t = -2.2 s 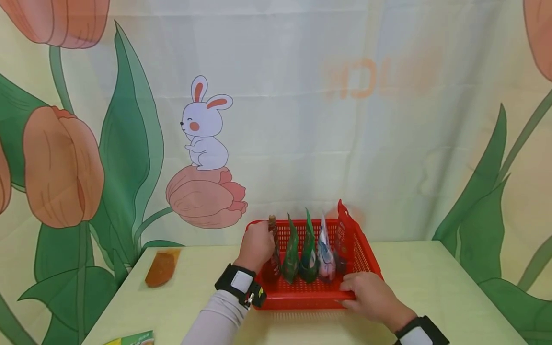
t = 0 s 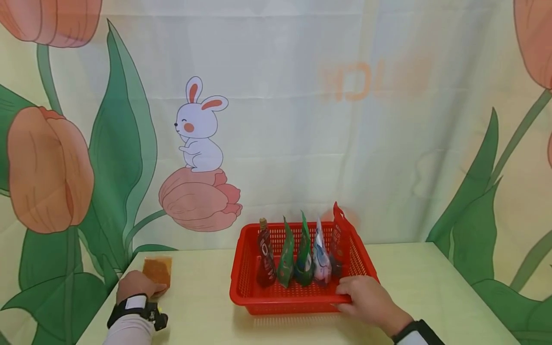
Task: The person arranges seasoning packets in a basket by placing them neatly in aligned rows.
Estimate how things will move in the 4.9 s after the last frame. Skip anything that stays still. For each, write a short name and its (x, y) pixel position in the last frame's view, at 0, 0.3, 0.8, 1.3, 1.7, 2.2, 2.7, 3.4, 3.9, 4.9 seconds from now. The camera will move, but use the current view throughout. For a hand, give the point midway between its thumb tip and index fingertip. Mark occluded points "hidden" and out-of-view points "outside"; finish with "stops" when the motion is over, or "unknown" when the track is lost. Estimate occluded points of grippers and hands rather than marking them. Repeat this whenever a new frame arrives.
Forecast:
clear packet of orange seasoning: (157, 273) (160, 271) (184, 241) (226, 244) (271, 263) (296, 277) (310, 288) (316, 269) (297, 261) (267, 250)
left hand: (161, 272) (166, 268) (185, 243) (221, 247) (260, 266) (282, 284) (292, 294) (289, 259) (296, 269) (263, 262)
right hand: (321, 289) (321, 289) (321, 290) (322, 290) (315, 289) (315, 275) (298, 286) (294, 272) (286, 291) (315, 290)

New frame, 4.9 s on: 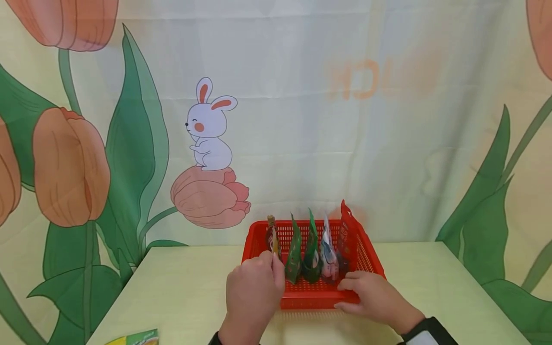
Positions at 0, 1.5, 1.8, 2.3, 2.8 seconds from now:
clear packet of orange seasoning: (275, 245) (261, 240) (262, 239) (265, 238) (264, 244)
left hand: (271, 258) (256, 229) (257, 234) (263, 237) (262, 247)

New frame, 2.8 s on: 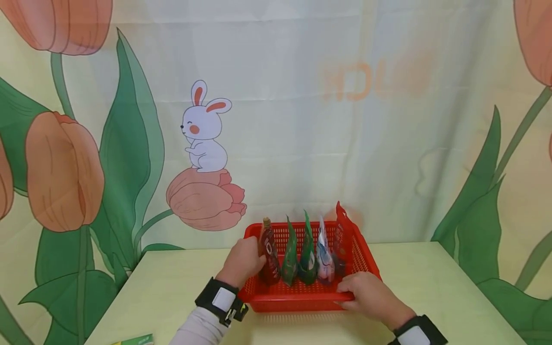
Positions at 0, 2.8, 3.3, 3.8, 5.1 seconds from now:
yellow and green corn soup packet: (135, 341) (135, 341) (163, 321) (189, 302) (298, 297)
right hand: (322, 289) (322, 285) (324, 284) (325, 283) (294, 293)

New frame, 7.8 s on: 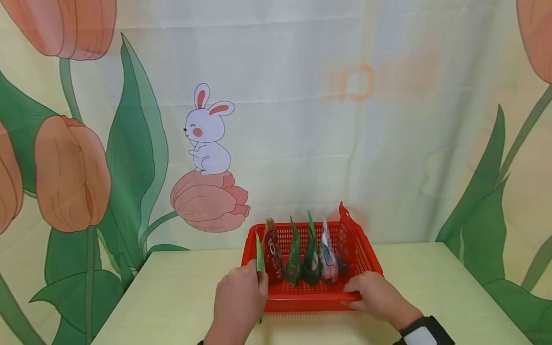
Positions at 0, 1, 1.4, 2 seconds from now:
yellow and green corn soup packet: (260, 268) (259, 252) (262, 255) (262, 256)
left hand: (259, 263) (257, 240) (259, 243) (260, 247)

